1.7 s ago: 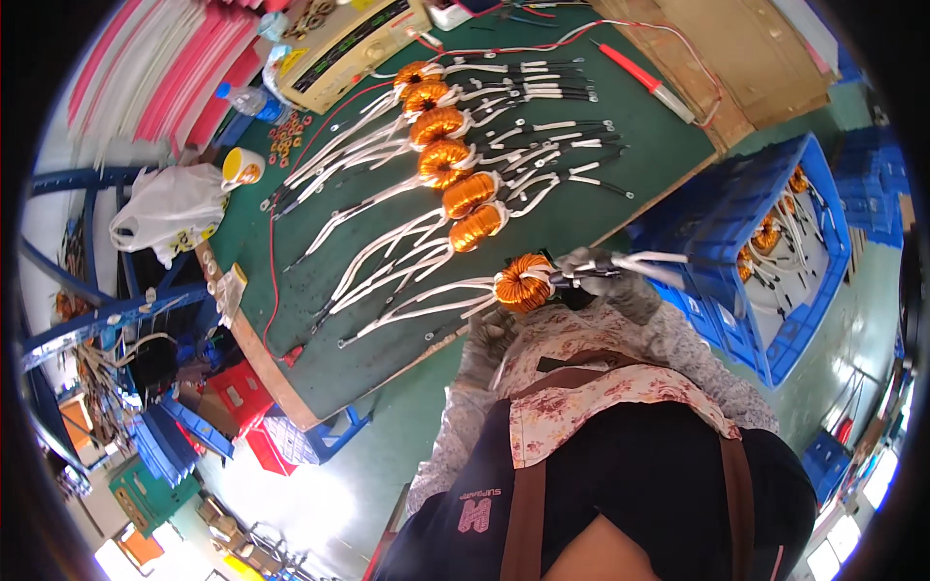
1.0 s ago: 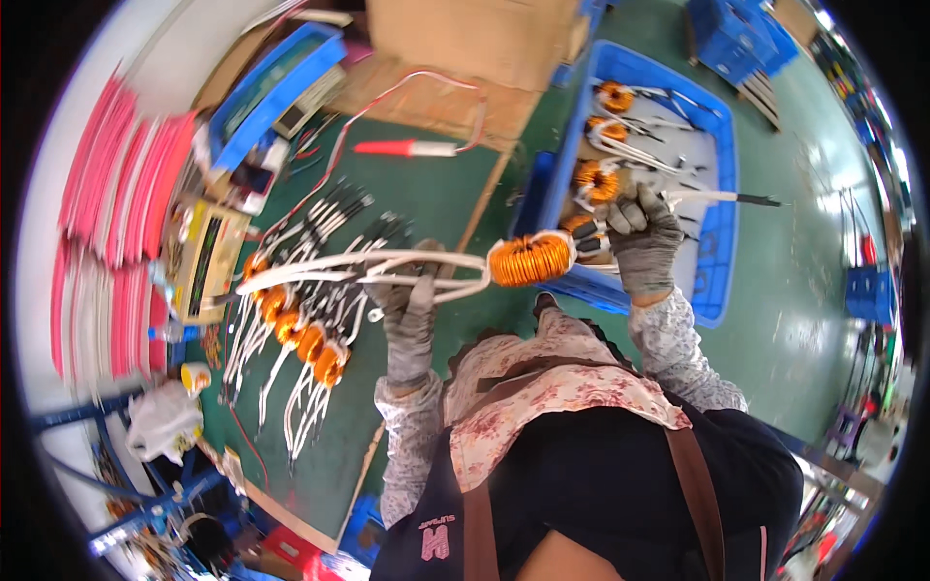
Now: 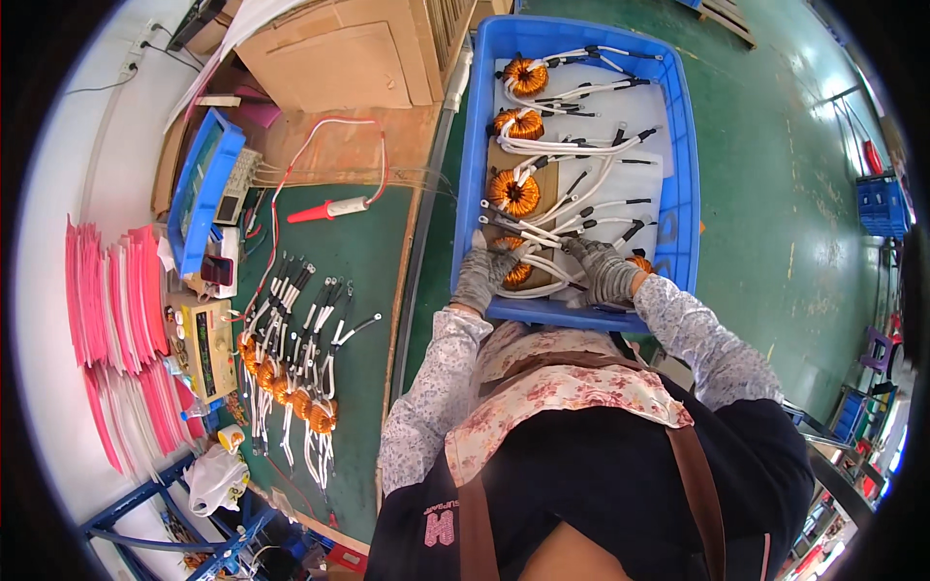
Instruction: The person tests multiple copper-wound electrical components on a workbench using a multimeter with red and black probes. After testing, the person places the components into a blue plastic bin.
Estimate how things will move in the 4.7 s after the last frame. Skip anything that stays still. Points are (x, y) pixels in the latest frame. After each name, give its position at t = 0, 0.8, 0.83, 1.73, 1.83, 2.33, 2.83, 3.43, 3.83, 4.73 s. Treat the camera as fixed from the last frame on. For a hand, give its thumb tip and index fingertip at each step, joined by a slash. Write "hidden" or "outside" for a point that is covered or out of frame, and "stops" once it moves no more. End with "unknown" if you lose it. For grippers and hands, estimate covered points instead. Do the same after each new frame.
copper toroidal coil with white leads: (321, 415) (321, 415) (321, 415) (341, 415) (326, 415) (327, 366) (478, 274) (533, 218) (604, 251) (633, 218)
left hand: (482, 231)/(503, 234) (463, 313)/(465, 290) (437, 322)/(440, 301) (324, 441)/(325, 423) (310, 436)/(312, 418) (285, 372)/(294, 330) (360, 285)/(363, 240) (497, 211)/(487, 181) (567, 248)/(569, 210) (461, 298)/(461, 274)
right hand: (576, 294)/(568, 240) (506, 244)/(502, 214) (496, 243)/(491, 213) (356, 376)/(350, 371) (352, 388)/(339, 376) (398, 366)/(379, 335) (572, 249)/(556, 228) (578, 218)/(588, 187) (565, 187)/(580, 146) (503, 157)/(507, 140)

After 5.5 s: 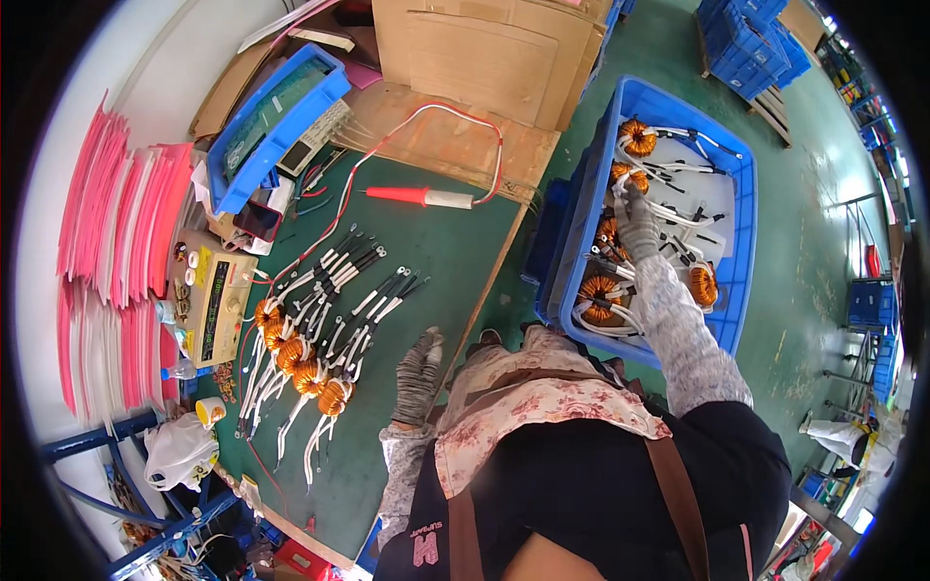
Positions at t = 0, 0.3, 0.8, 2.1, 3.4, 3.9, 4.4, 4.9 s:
copper toroidal coil with white leads: (333, 397) (333, 397) (333, 397) (410, 343) (739, 197) (720, 175) stops
left hand: (440, 350)/(438, 334) (438, 348)/(434, 335) (343, 419)/(355, 409) (346, 350)/(367, 332) (681, 251)/(683, 214) (595, 275)/(595, 261) (599, 282)/(599, 263) (408, 339)/(414, 333)
right hand: (615, 203)/(624, 191) (607, 255)/(606, 254) (617, 258)/(618, 250) (516, 368)/(500, 338) (688, 180)/(687, 153) (657, 170)/(655, 146) (604, 166)/(605, 148) (572, 169)/(568, 153)

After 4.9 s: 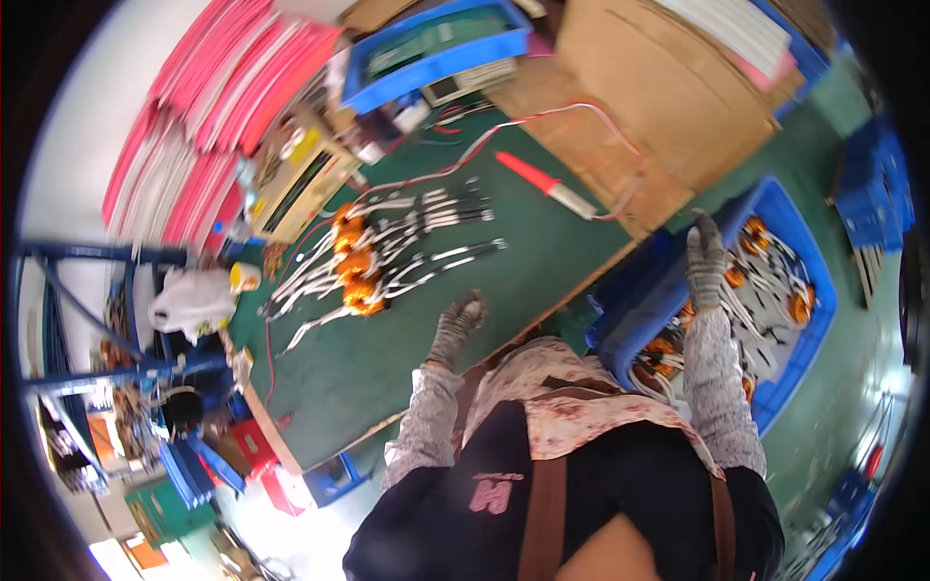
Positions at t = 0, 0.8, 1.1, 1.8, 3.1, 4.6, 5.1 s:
copper toroidal coil with white leads: (365, 295) (377, 304) (391, 314) hidden (783, 337) stops
copper toroidal coil with white leads: (355, 266) (355, 266) (355, 266) (355, 266) (355, 266) (498, 275) (783, 277)
left hand: (473, 307)/(480, 304) (353, 322)/(360, 316) (354, 319)/(358, 309) (687, 302)/(699, 284) (548, 305)/(550, 284) (437, 312)/(439, 311) (682, 293)/(688, 267)
right hand: (689, 232)/(693, 217) (418, 275)/(413, 275) (458, 292)/(451, 283) (711, 268)/(732, 257) (712, 286)/(725, 268) (530, 288)/(535, 272) (760, 291)/(761, 284)

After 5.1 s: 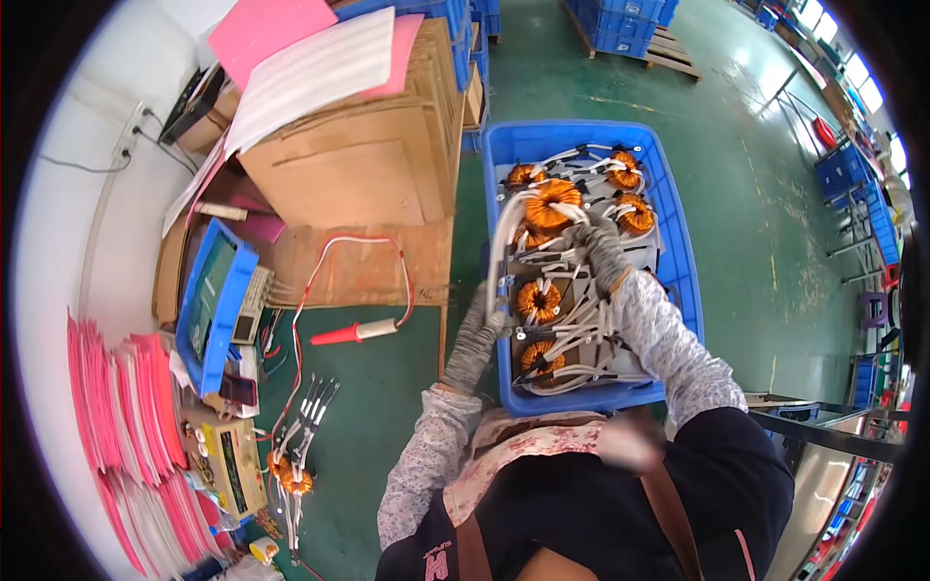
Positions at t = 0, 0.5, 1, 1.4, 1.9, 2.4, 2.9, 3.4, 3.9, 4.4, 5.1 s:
copper toroidal coil with white leads: (554, 206) (574, 162) stops
copper toroidal coil with white leads: (296, 478) (296, 478) (296, 478) (305, 480) (333, 474) (345, 482) (376, 453) (543, 259) (590, 202) (580, 209) (580, 209)
left hand: (495, 314)/(485, 288) (533, 293)/(521, 264) (430, 375)/(422, 355) (311, 475)/(291, 476) (356, 474)/(336, 465) (375, 501)/(369, 496) (382, 470)/(370, 450) (484, 327)/(488, 308) (535, 299)/(526, 265) (549, 340)/(542, 310) (319, 456)/(301, 451)
right hand: (562, 228)/(561, 219) (583, 184)/(598, 160) (623, 231)/(621, 208) (484, 257)/(487, 230) (350, 445)/(326, 443) (372, 442)/(353, 437) (424, 430)/(395, 395) (584, 265)/(567, 259) (603, 225)/(617, 206) (599, 237)/(608, 212) (545, 245)/(548, 220)

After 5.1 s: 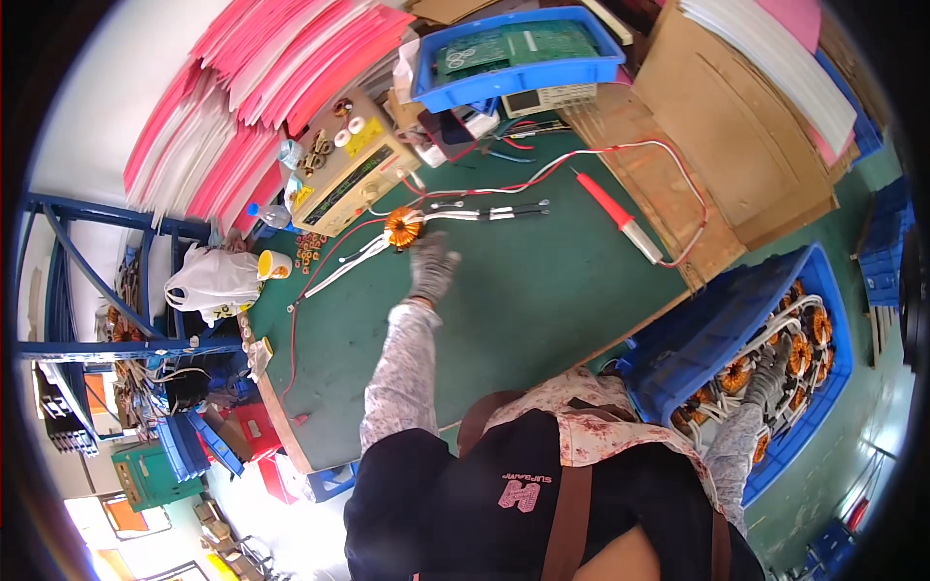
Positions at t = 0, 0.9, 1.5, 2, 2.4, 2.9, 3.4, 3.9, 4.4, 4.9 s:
copper toroidal coil with white leads: (404, 227) (488, 321) (655, 358) (788, 389) (766, 391) (768, 391) (773, 393) (778, 396) (771, 389) (774, 397)
left hand: (457, 256)/(444, 235) (462, 341)/(465, 344) (590, 350)/(586, 336) (751, 366)/(747, 362) (710, 370)/(711, 356) (717, 372)/(718, 365) (725, 371)/(729, 368) (732, 366)/(731, 369) (726, 368)/(735, 352) (710, 392)/(740, 383)
right hand: (772, 348)/(787, 339) (563, 311)/(544, 284) (698, 410)/(691, 399) (769, 412)/(771, 404) (751, 429)/(769, 418) (755, 431)/(775, 422) (752, 446)/(765, 451) (691, 402)/(686, 391) (699, 429)/(710, 420) (762, 426)/(770, 420)

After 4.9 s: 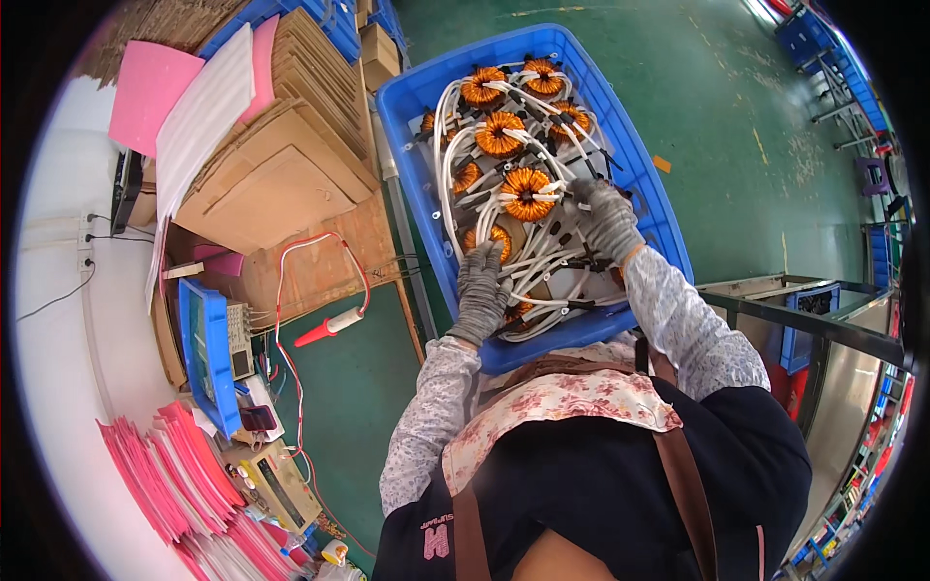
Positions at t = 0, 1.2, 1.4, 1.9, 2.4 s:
copper toroidal coil with white leads: (527, 195) (520, 229) stops
left hand: (503, 280)/(499, 243) (499, 336)/(490, 308) (471, 355)/(460, 329) (440, 399)/(427, 379) (420, 416)/(405, 400)
right hand: (567, 210)/(569, 190) (501, 190)/(510, 171) (509, 178)/(514, 156) (475, 284)/(466, 252) (486, 283)/(477, 257)

